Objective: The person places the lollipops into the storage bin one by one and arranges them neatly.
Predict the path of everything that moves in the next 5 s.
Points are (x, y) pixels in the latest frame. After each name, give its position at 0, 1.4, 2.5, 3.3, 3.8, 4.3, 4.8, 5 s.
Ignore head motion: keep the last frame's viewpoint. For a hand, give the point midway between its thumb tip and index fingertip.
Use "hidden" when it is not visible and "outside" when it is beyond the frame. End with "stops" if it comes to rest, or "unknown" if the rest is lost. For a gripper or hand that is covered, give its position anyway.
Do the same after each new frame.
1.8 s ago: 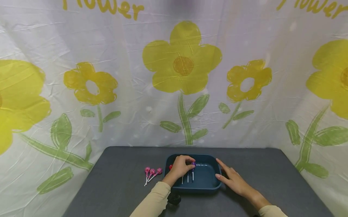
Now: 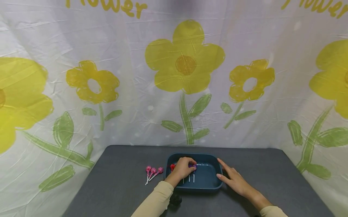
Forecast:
left hand: (193, 165) (191, 159) (154, 156) (148, 163) (148, 167) stops

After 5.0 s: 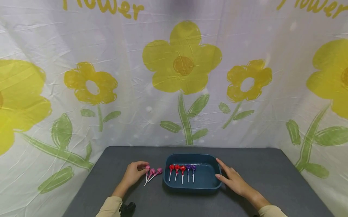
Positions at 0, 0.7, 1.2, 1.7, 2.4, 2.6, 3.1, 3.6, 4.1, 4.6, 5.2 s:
pink lollipop: (147, 169) (152, 164) (158, 162) (164, 160) (172, 160) (174, 160) (181, 161) (187, 162) (192, 163) (196, 164) (199, 165)
left hand: (147, 166) (151, 161) (157, 159) (163, 157) (171, 158) (173, 157) (180, 159) (186, 160) (191, 160) (195, 161) (198, 162)

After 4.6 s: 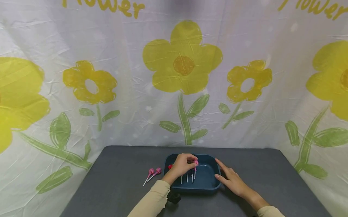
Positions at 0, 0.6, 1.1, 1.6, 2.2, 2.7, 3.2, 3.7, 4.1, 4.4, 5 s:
left hand: (195, 162) (197, 162) (198, 164) (198, 165) (197, 165) (197, 165) (197, 165) (196, 163) (192, 160) (188, 157) (170, 158)

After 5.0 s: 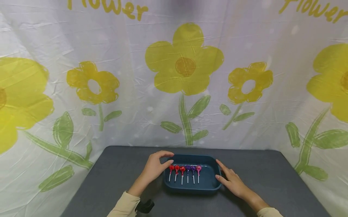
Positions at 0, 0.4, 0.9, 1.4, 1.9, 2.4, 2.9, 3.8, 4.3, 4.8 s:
pink lollipop: (151, 173) (151, 173) (151, 173) (151, 173) (152, 172) (152, 172) (152, 171) (159, 162) (164, 160) (168, 161)
left hand: (171, 158) (156, 160) (152, 163) (152, 167) (152, 169) (152, 169) (151, 168) (159, 158) (164, 157) (168, 157)

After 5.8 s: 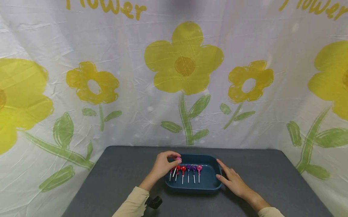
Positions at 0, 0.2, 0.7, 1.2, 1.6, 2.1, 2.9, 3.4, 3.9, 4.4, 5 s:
pink lollipop: (178, 162) (180, 161) (184, 161) (188, 162) (191, 162) (197, 163) (200, 165) (203, 165) (207, 166) stops
left hand: (178, 159) (180, 159) (183, 159) (188, 159) (191, 158) (196, 160) (200, 163) (202, 163) (207, 163) stops

